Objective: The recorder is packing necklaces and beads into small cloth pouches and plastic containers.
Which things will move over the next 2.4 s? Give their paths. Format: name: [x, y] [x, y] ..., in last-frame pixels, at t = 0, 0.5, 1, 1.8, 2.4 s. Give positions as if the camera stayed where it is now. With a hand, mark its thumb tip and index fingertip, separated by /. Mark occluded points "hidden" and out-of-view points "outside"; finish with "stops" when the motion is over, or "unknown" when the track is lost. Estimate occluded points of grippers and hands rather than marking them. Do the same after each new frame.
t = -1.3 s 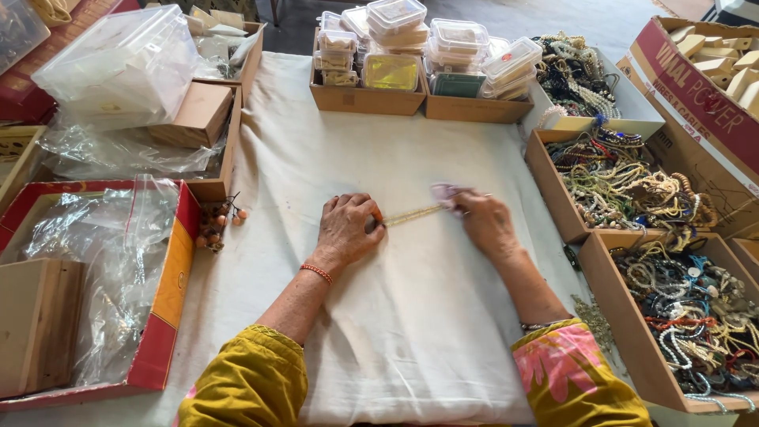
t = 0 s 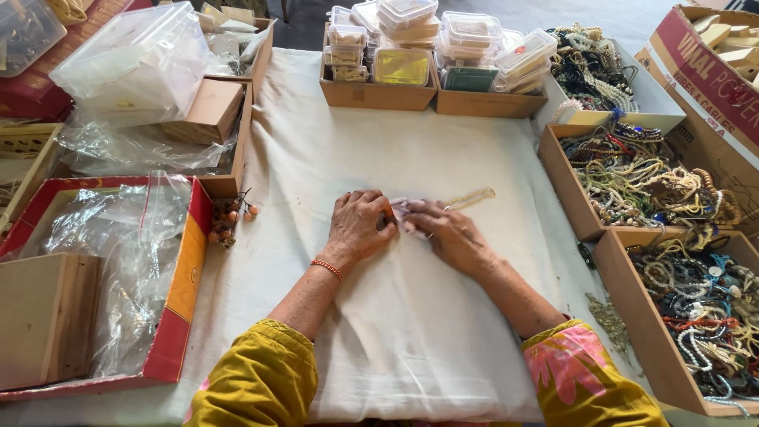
pale cream bead necklace: [453, 204] [442, 208] [445, 209] [447, 209] [424, 221]
small pink cloth: [406, 216] [480, 172] [498, 187] [522, 189] [527, 202]
left hand: [389, 226]/[387, 220] [395, 224]/[390, 217] [393, 222]/[386, 219] [393, 222]/[390, 210] [404, 206]/[405, 203]
right hand: [421, 229]/[406, 217] [483, 187]/[484, 181] [503, 196]/[498, 190] [514, 197]/[519, 189] [427, 226]/[424, 210]

